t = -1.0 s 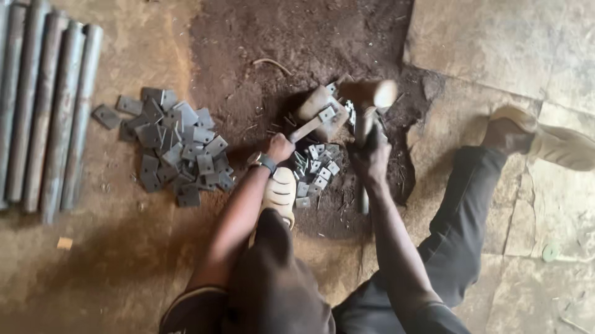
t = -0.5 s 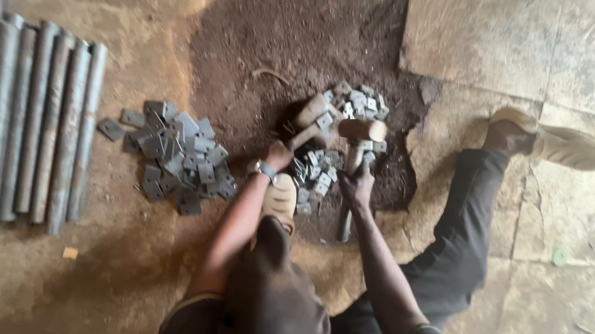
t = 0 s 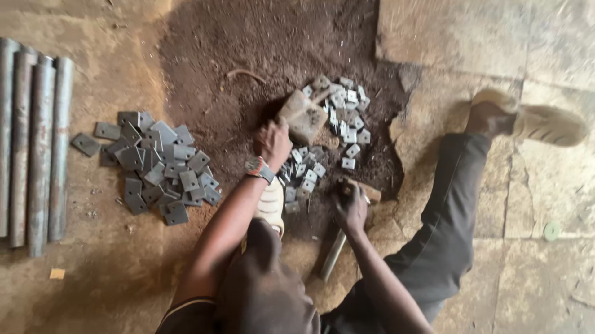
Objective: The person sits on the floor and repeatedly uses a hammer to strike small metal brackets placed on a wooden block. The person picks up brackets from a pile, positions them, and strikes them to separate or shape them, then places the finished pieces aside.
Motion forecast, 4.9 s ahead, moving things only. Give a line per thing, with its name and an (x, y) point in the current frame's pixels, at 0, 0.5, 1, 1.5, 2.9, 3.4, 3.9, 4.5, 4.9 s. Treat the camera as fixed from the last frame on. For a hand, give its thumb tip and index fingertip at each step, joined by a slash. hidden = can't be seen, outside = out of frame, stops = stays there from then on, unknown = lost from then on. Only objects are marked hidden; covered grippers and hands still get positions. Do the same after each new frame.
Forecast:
hammer with metal handle: (350, 213) (350, 217) (350, 217) (350, 217) (352, 214) (364, 183) (360, 121) (382, 119) (363, 103)
flat metal bar: (303, 109) (269, 121) (273, 127) (272, 139) (288, 131) (288, 135) stops
left hand: (286, 128)/(281, 123) (252, 145)/(249, 150) (257, 148)/(253, 155) (256, 153)/(249, 163) (280, 130)/(263, 147) (279, 136)/(264, 149) (280, 135)/(267, 149) (286, 138)/(269, 145) (285, 134)/(268, 141)
right hand: (335, 196)/(351, 183) (311, 152)/(327, 150) (316, 155)/(325, 154) (305, 116)/(305, 117) (341, 217)/(359, 212) (355, 195)/(363, 181) (349, 123)/(350, 118) (349, 120)/(362, 113) (345, 124)/(362, 102)

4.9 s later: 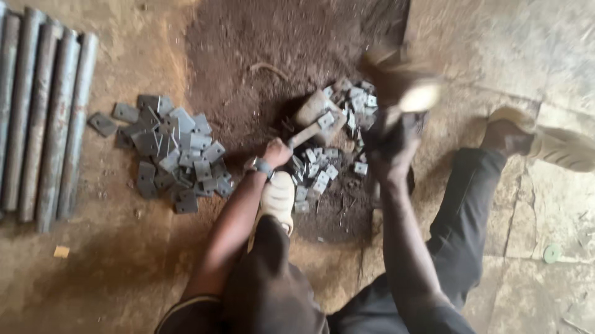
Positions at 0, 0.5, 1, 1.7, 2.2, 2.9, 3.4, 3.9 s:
hammer with metal handle: (393, 111) (367, 163) (354, 221) stops
flat metal bar: (306, 134) (305, 133) (320, 114) (296, 127) (288, 135) (296, 136) (303, 130) (302, 130)
left hand: (300, 133)/(281, 138) (297, 131)/(285, 140) (304, 126)/(298, 122) (275, 142)/(267, 150) (270, 145)/(262, 156) (282, 140)/(272, 152) (294, 128)/(275, 144) (292, 127)/(275, 145)
right hand: (366, 130)/(387, 110) (349, 175)/(362, 166) (345, 203)/(359, 194) (343, 169)/(342, 170) (326, 114)/(326, 116) (326, 119)/(323, 114) (336, 125)/(330, 110) (345, 222)/(355, 223)

